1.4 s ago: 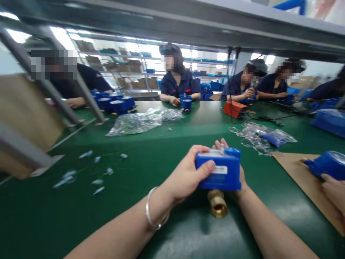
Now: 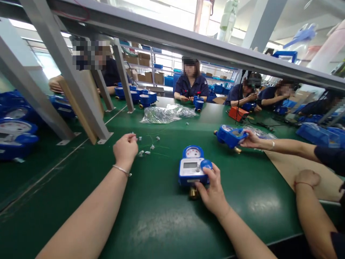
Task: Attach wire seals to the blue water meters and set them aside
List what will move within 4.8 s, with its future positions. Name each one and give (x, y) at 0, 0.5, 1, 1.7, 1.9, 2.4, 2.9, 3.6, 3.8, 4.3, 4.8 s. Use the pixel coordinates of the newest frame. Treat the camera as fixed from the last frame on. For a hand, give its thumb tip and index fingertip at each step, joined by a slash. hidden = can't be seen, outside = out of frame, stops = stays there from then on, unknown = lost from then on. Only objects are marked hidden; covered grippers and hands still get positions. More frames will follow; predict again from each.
blue water meter: (194, 170) (201, 167) (201, 167) (199, 164) (197, 164) stops
small pale blue wire seal: hidden (147, 171) (217, 201) (206, 203) (203, 203) (197, 204) (207, 200) (222, 194) (220, 196) (215, 200) (213, 203)
left hand: (137, 137)/(135, 137) (146, 156)/(137, 146) (207, 201)/(203, 186) (195, 184)/(194, 166) (194, 184)/(193, 166) (197, 204)/(200, 194) (201, 198)/(201, 200) (209, 202)/(216, 205) (208, 200)/(214, 201) (207, 205)/(206, 208) (208, 206)/(208, 210)
right hand: (199, 185)/(202, 172) (207, 189)/(215, 171) (247, 191)/(236, 182) (226, 185)/(223, 186) (221, 186)/(217, 187) (207, 187)/(205, 187) (224, 196)/(218, 184) (222, 198)/(225, 186) (220, 202)/(224, 191) (217, 210)/(220, 198) (215, 213)/(218, 201)

